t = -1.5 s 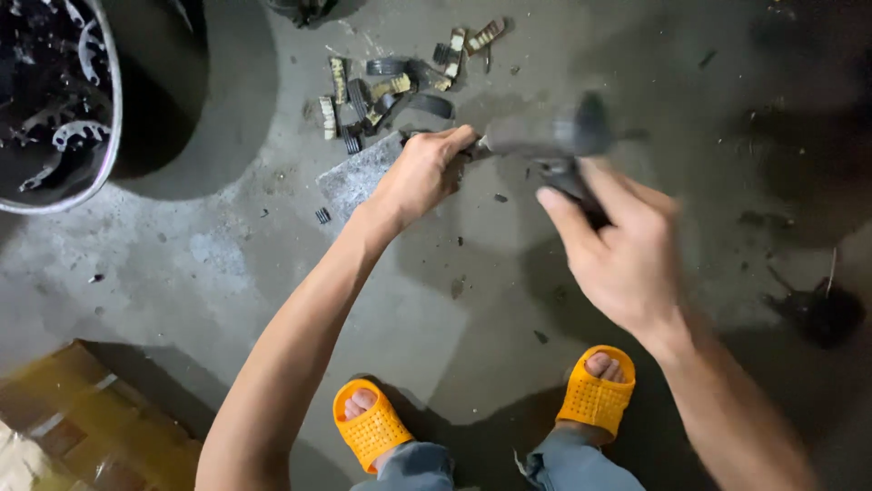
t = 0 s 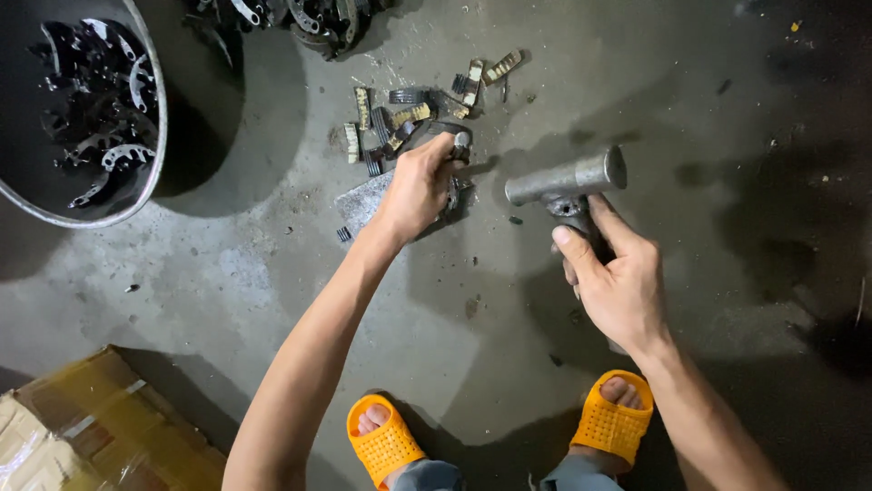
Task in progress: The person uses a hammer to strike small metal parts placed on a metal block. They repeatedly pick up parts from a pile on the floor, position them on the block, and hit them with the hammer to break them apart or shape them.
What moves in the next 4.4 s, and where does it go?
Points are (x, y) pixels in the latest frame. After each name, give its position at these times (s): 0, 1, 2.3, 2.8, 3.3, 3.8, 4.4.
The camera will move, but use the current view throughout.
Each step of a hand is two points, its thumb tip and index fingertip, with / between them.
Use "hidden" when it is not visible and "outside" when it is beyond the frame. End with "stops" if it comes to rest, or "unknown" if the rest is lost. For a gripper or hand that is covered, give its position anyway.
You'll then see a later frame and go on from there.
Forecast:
steel hammer: (572, 215) (547, 196) (550, 159) (590, 174) (564, 236) (575, 251) (561, 255)
steel chisel: (458, 153) (452, 159) (464, 159) (430, 135) (461, 184) (467, 194) (458, 192)
left hand: (458, 163)/(452, 165) (451, 174)/(454, 163) (464, 168)/(467, 163) (448, 152)/(455, 142) (465, 195)/(464, 194) (471, 202)/(470, 198) (461, 197)/(467, 189)
right hand: (557, 226)/(554, 211) (534, 215)/(538, 178) (529, 176)/(535, 144) (565, 182)/(560, 179) (545, 243)/(547, 254) (557, 249)/(564, 251) (546, 249)/(542, 243)

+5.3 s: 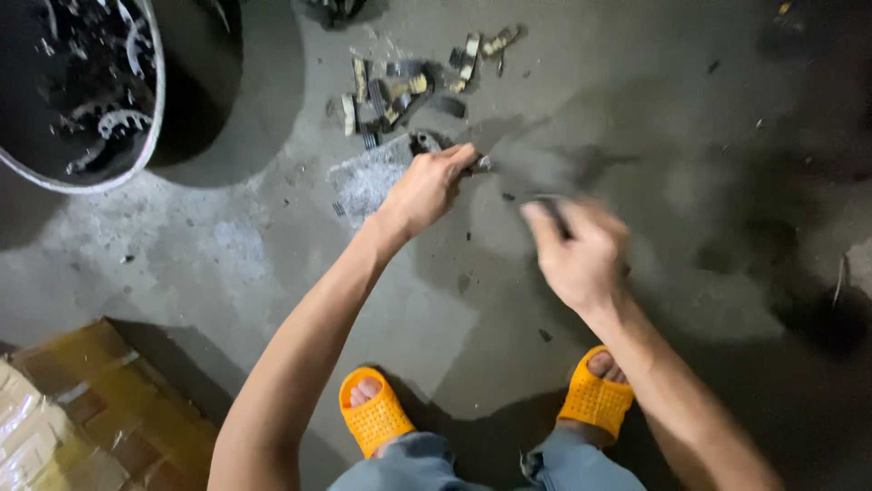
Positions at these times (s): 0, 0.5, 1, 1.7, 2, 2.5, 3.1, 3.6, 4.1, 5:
steel hammer: (548, 202) (555, 183) (556, 194) (617, 145) (616, 145) (617, 142) (616, 140) (617, 136) (560, 175) (534, 170)
steel chisel: (471, 166) (466, 165) (445, 152) (473, 252) (473, 252) (473, 252) (473, 252) (480, 231) (443, 133) (466, 144)
curved brake shoe with brassy rim: (436, 145) (436, 145) (436, 145) (436, 145) (436, 145) (430, 178) (433, 173) (447, 167) stops
left hand: (454, 184)/(468, 171) (460, 185)/(457, 175) (452, 168)/(455, 159) (433, 159)/(438, 141) (433, 145)/(436, 143) (449, 184)/(455, 154) (444, 185)/(437, 190) (480, 255)/(474, 247) (454, 147)/(455, 147) (467, 155)/(469, 149)
right hand: (522, 197)/(543, 215) (530, 194)/(541, 169) (534, 201)/(540, 187) (604, 166)/(630, 148) (609, 165)/(627, 146) (610, 163)/(630, 143) (609, 158)/(629, 139) (605, 155)/(620, 150) (539, 191)/(548, 204) (509, 171)/(518, 170)

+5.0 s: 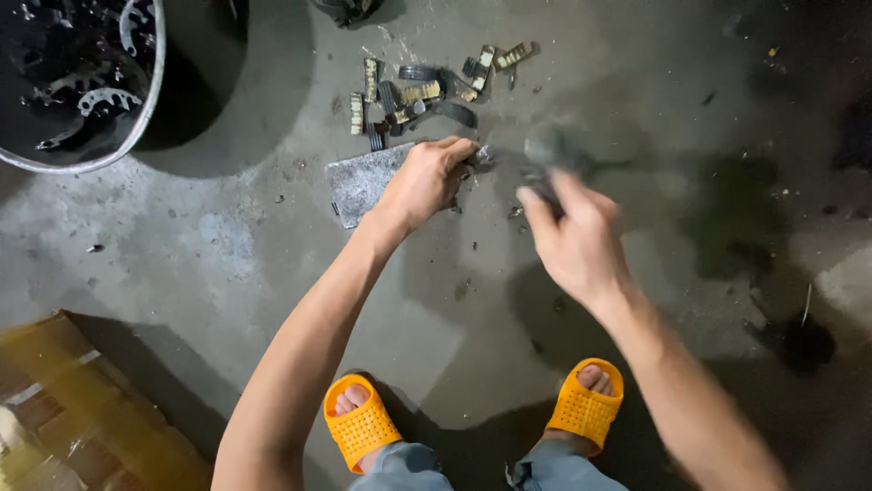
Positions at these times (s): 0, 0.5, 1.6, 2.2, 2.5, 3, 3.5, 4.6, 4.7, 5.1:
steel hammer: (545, 188) (564, 177) (551, 155) (544, 139) (531, 144) (528, 150) (477, 152) (566, 172) (568, 170) (568, 180)
steel chisel: (471, 160) (445, 126) (458, 134) (438, 116) (440, 118) (445, 124) (434, 145) (461, 258) stops
curved brake shoe with brassy rim: (443, 182) (443, 182) (443, 182) (443, 182) (443, 182) (443, 182) (443, 182) (435, 182) (431, 190) (428, 202)
left hand: (467, 171)/(470, 165) (446, 139)/(442, 142) (445, 155)/(456, 137) (430, 138)/(427, 133) (426, 144)/(440, 123) (441, 142)/(454, 121) (427, 162)/(446, 143) (433, 216)/(430, 194) (431, 232)/(427, 203) (440, 240)/(431, 221)
right hand: (520, 187)/(529, 187) (552, 181)/(544, 195) (532, 167)/(541, 162) (531, 169)/(528, 132) (520, 172)/(519, 126) (516, 182)/(515, 130) (480, 179)/(467, 117) (559, 195)/(577, 166) (563, 192)/(578, 166) (433, 217)/(447, 192)

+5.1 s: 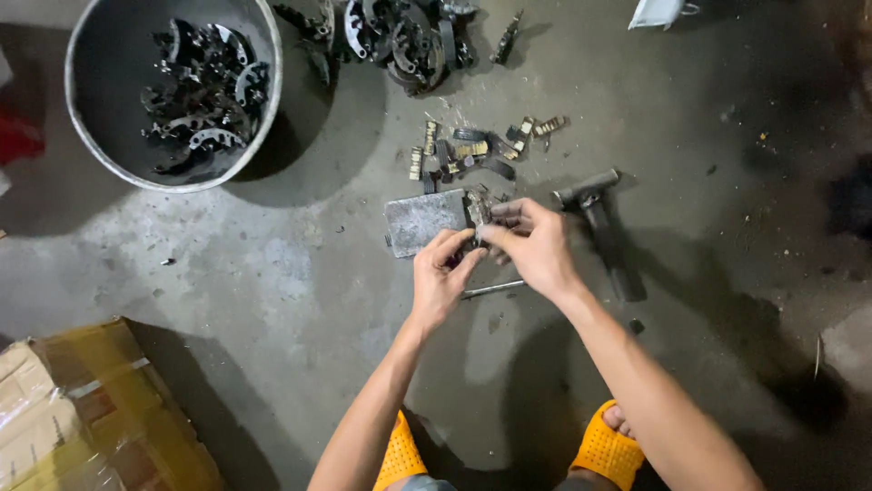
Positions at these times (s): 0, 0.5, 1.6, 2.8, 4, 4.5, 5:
steel hammer: (597, 215) (597, 215) (590, 186) (590, 180) (486, 195) (468, 182) (467, 146)
curved brake shoe with brassy rim: (478, 218) (472, 221) (200, 94) stops
left hand: (485, 252)/(478, 235) (474, 259)/(467, 240) (407, 79)/(400, 90) (365, 125)/(345, 101) (442, 214)/(426, 200) (444, 207)/(427, 209) (447, 211)/(431, 212)
right hand: (482, 230)/(493, 212) (498, 213)/(500, 207) (578, 204)/(602, 202) (580, 201)/(602, 195) (492, 235)/(510, 228) (480, 223)/(501, 218) (473, 198)/(493, 207)

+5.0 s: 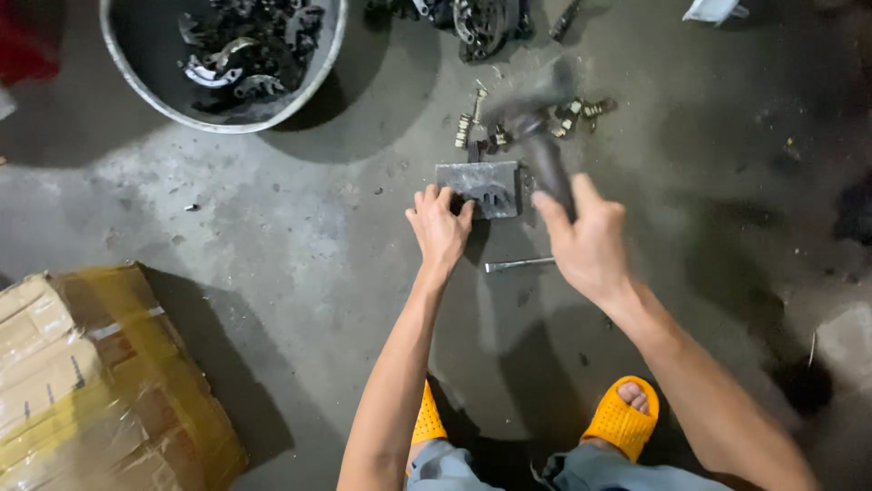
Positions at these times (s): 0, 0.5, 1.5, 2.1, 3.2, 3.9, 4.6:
steel hammer: (540, 145) (574, 138) (633, 162) (652, 185) (642, 179) (537, 174) (545, 156)
curved dark brake shoe: (476, 199) (474, 198) (476, 204) (279, 50) hidden hidden hidden
left hand: (473, 207)/(455, 205) (473, 207)/(454, 207) (475, 214)/(466, 209) (298, 50)/(282, 9) (459, 189)/(460, 177) (473, 199)/(456, 197) (472, 202)/(454, 199)
right hand: (533, 198)/(551, 210) (563, 202)/(575, 210) (625, 203)/(629, 221) (667, 211)/(686, 231) (658, 204)/(679, 222) (532, 210)/(550, 205) (544, 205)/(565, 224)

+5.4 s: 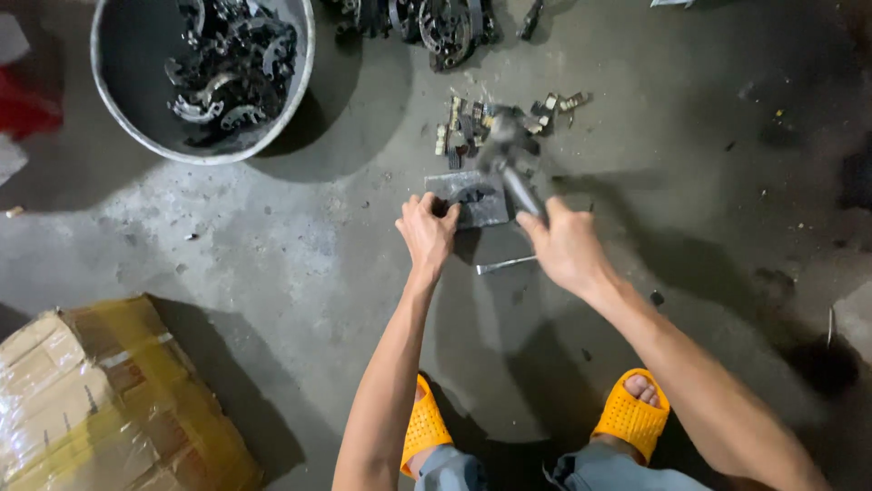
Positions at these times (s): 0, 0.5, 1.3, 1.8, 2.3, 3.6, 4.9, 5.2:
steel hammer: (514, 177) (525, 179) (551, 197) (647, 190) (611, 162) (618, 160) stops
curved dark brake shoe: (461, 199) (456, 200) (459, 221) (235, 130) hidden hidden hidden hidden
curved dark brake shoe: hidden hidden hidden hidden (420, 69) (289, 95) hidden hidden
curved dark brake shoe: hidden hidden hidden hidden hidden (455, 34) (238, 15) hidden
left hand: (459, 208)/(441, 212) (456, 210)/(438, 216) (454, 235)/(443, 234) (249, 138)/(238, 133) (427, 69)/(416, 82) (304, 86)/(302, 72) (228, 51)/(219, 19) (311, 61)/(299, 27)
right hand: (518, 219)/(540, 232) (529, 219)/(548, 236) (560, 237)/(566, 259) (659, 215)/(675, 229) (633, 177)/(652, 191) (644, 172)/(659, 182) (648, 181)/(663, 191) (648, 180)/(666, 184)

